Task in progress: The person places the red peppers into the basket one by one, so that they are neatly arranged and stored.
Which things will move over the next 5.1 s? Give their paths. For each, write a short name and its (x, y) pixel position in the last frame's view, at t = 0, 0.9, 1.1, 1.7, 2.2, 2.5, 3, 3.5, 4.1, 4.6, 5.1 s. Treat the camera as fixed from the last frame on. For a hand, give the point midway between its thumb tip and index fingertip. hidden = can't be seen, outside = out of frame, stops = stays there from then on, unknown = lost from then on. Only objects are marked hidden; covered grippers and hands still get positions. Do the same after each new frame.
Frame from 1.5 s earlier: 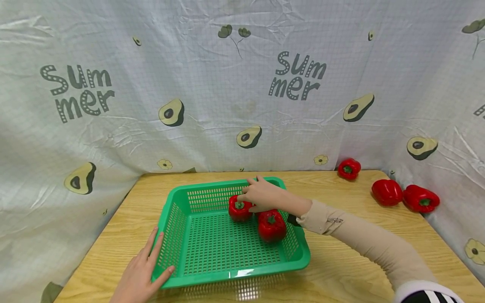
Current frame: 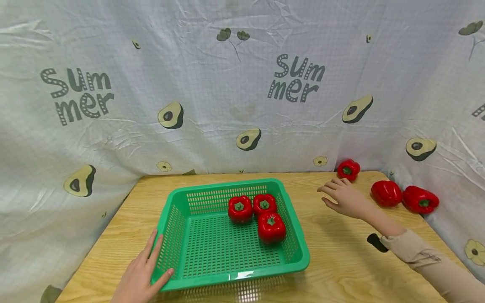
red bell pepper: (386, 194) hidden hidden (384, 193) (384, 195) (381, 196) (381, 199) (375, 199) (364, 195) (350, 193) (333, 193)
right hand: (315, 196) (365, 181) (369, 179) (376, 182) (375, 187) (370, 190) (370, 194) (364, 197) (353, 194) (339, 194) (320, 194)

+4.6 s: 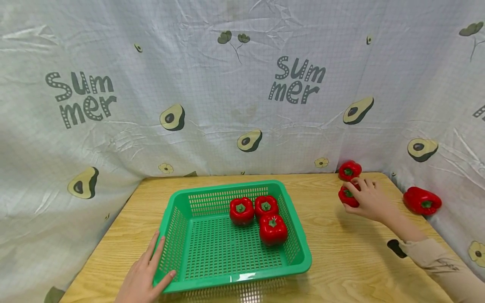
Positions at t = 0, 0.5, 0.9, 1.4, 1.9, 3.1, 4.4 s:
red bell pepper: (352, 194) (334, 194) (323, 195) (309, 198) (289, 203) (246, 217) (244, 229)
right hand: (340, 195) (322, 195) (311, 196) (297, 200) (276, 210) (233, 222) (232, 233)

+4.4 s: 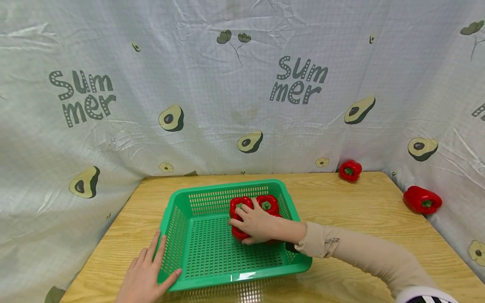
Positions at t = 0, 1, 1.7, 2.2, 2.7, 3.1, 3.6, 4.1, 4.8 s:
right hand: (232, 232) (236, 236) (246, 227) (272, 212) (302, 192) (323, 185) (340, 178) (346, 173) (343, 169)

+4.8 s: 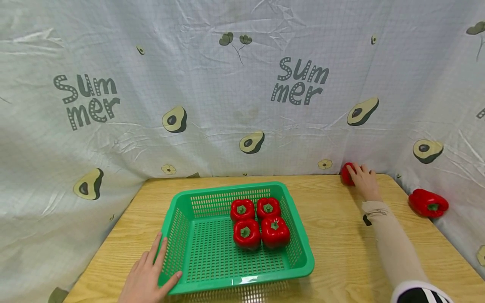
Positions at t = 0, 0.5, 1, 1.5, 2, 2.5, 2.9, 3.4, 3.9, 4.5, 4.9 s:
red bell pepper: (351, 174) (348, 174) (347, 176) (346, 179) (346, 182) (346, 186) (342, 189) (333, 191) (317, 195) (296, 198) (275, 202)
right hand: (347, 171) (342, 176) (339, 176) (339, 179) (338, 184) (337, 187) (329, 190) (321, 192) (306, 197) (286, 203) (267, 207)

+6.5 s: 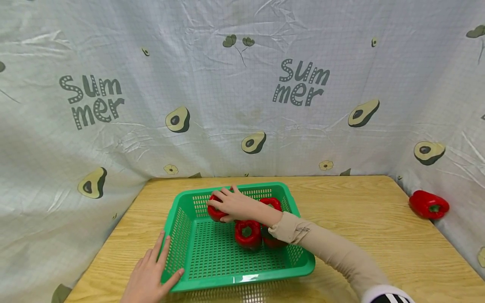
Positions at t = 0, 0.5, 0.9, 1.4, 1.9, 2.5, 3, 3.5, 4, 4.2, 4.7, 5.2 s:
right hand: (210, 213) (209, 216) (211, 218) (212, 218) (212, 218) (221, 214) (246, 215) (289, 220) (331, 218) (349, 217) (388, 206) (411, 200)

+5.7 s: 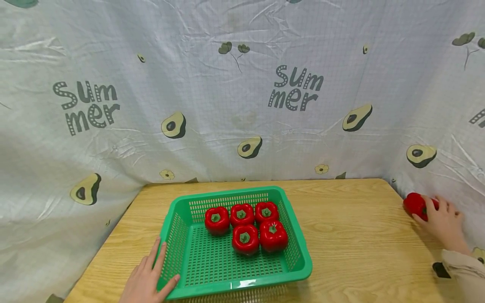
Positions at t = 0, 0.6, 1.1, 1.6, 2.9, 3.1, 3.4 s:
red bell pepper: (421, 207) (420, 206) (419, 206) (414, 206) (406, 206) (404, 207) (400, 207)
right hand: (415, 206) (411, 207) (410, 207) (406, 206) (399, 204) stops

